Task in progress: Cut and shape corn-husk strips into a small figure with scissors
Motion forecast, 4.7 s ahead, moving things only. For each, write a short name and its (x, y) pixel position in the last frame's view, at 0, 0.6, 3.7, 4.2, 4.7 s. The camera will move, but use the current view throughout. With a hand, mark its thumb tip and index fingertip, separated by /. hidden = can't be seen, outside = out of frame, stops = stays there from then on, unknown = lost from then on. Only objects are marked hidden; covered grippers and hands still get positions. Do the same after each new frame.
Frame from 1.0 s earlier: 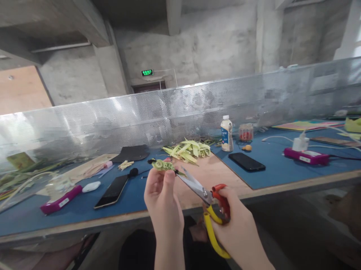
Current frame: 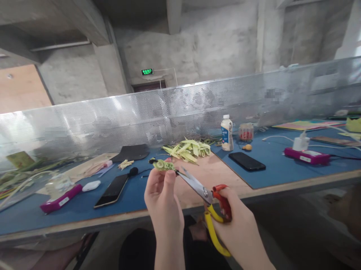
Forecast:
scissors with red and yellow handles: (210, 202) (210, 201) (234, 185) stops
small green corn-husk figure: (164, 165) (165, 164) (172, 169) stops
right hand: (213, 209)/(214, 194) (213, 210)/(214, 194) (221, 182)/(227, 196) (220, 183)/(227, 197) (218, 182)/(226, 194)

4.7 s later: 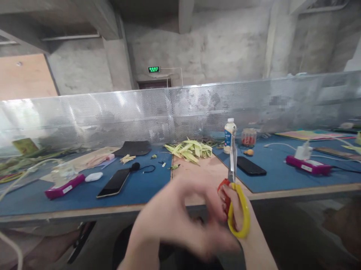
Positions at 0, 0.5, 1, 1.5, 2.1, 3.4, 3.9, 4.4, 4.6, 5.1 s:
scissors with red and yellow handles: (233, 184) (227, 180) hidden hidden (183, 151) (185, 149) stops
small green corn-husk figure: (175, 167) (174, 165) (166, 152) (172, 155) (173, 158) (176, 155) stops
left hand: (224, 225)/(218, 221) (176, 161)/(175, 161) (167, 150)/(169, 150) (172, 156)/(174, 157) (172, 156)/(175, 158) (174, 154)/(174, 152) (173, 154)/(175, 153) (174, 154)/(175, 152) stops
right hand: (219, 183)/(226, 196) (213, 177)/(220, 189) unknown

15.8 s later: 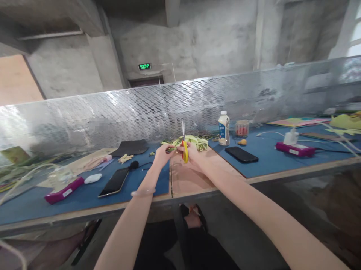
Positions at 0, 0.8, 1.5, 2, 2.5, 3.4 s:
scissors with red and yellow handles: (184, 143) (186, 144) (185, 144) (181, 148) (181, 148) (179, 150)

